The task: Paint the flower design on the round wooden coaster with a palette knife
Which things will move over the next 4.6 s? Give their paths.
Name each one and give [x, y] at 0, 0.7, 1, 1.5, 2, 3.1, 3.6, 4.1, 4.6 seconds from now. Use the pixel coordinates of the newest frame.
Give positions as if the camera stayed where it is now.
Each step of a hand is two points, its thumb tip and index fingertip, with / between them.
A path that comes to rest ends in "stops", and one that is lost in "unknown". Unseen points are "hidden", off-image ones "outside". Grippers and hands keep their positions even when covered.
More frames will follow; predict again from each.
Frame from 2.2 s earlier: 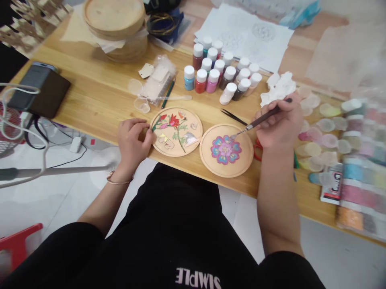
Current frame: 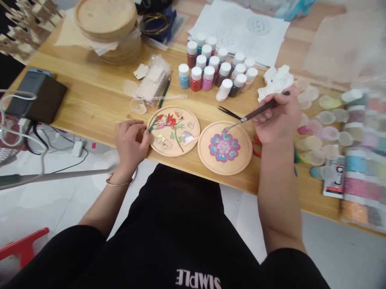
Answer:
left hand: [147, 130]/[148, 130] [147, 130]/[148, 130] [147, 130]/[148, 131] [147, 131]/[147, 131] [147, 131]/[148, 131] [147, 130]/[148, 130] [147, 130]/[148, 130] [146, 130]/[147, 129] [160, 140]/[159, 135]
right hand: [276, 85]/[270, 103] [274, 88]/[267, 104] [273, 88]/[267, 102] [274, 84]/[267, 103] [274, 85]/[267, 103] [272, 85]/[265, 104] [271, 89]/[265, 102] [269, 93]/[265, 102] [264, 91]/[263, 102]

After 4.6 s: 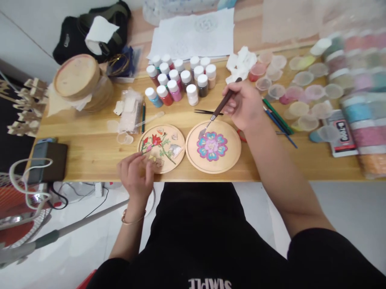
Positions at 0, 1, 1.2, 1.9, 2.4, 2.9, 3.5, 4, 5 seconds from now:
palette knife with dark wooden handle: [220, 107] [212, 102] [212, 104] [209, 109] stops
left hand: [151, 161]/[148, 157] [212, 173]/[190, 143] [217, 174]/[194, 142] [219, 182]/[197, 139] [219, 180]/[199, 137] [219, 179]/[202, 134] [222, 176]/[208, 136] [217, 171]/[211, 167] [217, 172]/[215, 171]
right hand: [223, 82]/[226, 94] [224, 78]/[219, 90] [225, 79]/[219, 93] [222, 87]/[217, 99] [221, 88]/[216, 101] [221, 89]/[219, 100] stops

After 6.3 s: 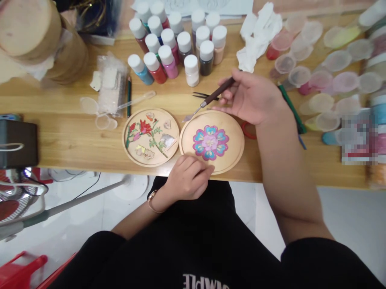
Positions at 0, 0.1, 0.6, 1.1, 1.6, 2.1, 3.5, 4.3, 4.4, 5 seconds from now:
palette knife with dark wooden handle: [211, 98] [211, 98] [211, 98] [211, 99] [211, 98] [211, 98] [231, 99] [232, 106] stops
right hand: [225, 67]/[222, 83] [226, 68]/[222, 83] [227, 67]/[222, 83] [225, 64]/[222, 84] [225, 62]/[222, 86] [223, 64]/[222, 84] [235, 64]/[237, 79] [221, 77]/[230, 95] [223, 79]/[231, 96] [228, 83]/[229, 98]

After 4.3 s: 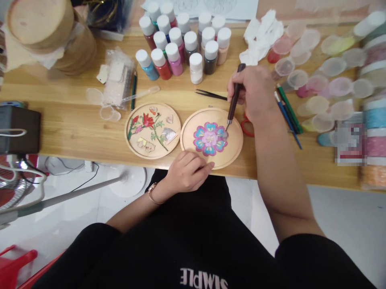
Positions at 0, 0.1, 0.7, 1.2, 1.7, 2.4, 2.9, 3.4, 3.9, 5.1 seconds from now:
palette knife with dark wooden handle: [233, 102] [233, 102] [232, 103] [234, 102] [232, 103] [233, 103] [235, 100] [231, 104] [231, 104] [228, 109]
right hand: [224, 74]/[232, 92] [225, 76]/[232, 92] [230, 80]/[230, 94] [230, 78]/[230, 94] [229, 80]/[231, 94] [229, 77]/[232, 93] [233, 75]/[233, 90] [231, 81]/[227, 97] [227, 81]/[227, 97] [221, 86]/[225, 100]

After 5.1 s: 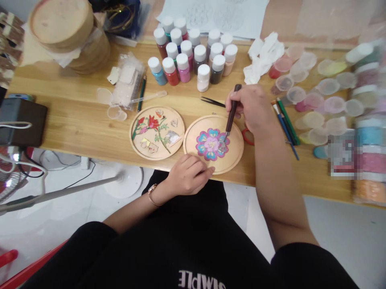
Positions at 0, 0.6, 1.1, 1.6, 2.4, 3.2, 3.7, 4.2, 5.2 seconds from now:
palette knife with dark wooden handle: [231, 117] [231, 117] [230, 117] [240, 110] [241, 111] [263, 107] [262, 107] [257, 101] [346, 76]
right hand: [226, 96]/[229, 109] [225, 96]/[230, 108] [223, 96]/[229, 109] [237, 91]/[238, 102] [235, 80]/[243, 99] [264, 57]/[268, 88] [272, 56]/[275, 83] [282, 40]/[270, 82] outside/[369, 73]

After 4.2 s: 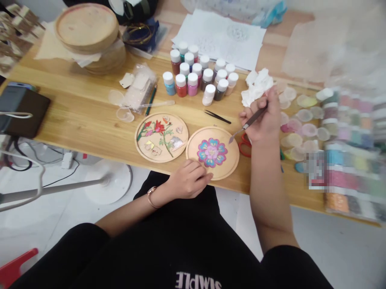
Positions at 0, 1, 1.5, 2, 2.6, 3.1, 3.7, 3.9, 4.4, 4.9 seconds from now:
palette knife with dark wooden handle: [252, 120] [315, 111] [303, 140] [266, 104] [256, 106] [260, 118] [266, 120] [258, 122] [254, 122] [250, 124]
white glue tube: hidden [254, 143] [254, 143] [254, 143] [254, 143] [254, 143] [254, 143] [254, 143] [251, 143] [247, 132]
right hand: [272, 78]/[263, 106] [367, 93]/[329, 112] [304, 144]/[303, 141] [263, 106]/[257, 103] [251, 109]/[255, 110] [264, 121]/[256, 116] [264, 125]/[261, 115] [255, 126]/[252, 117] [250, 125]/[247, 117] [248, 125]/[244, 121]

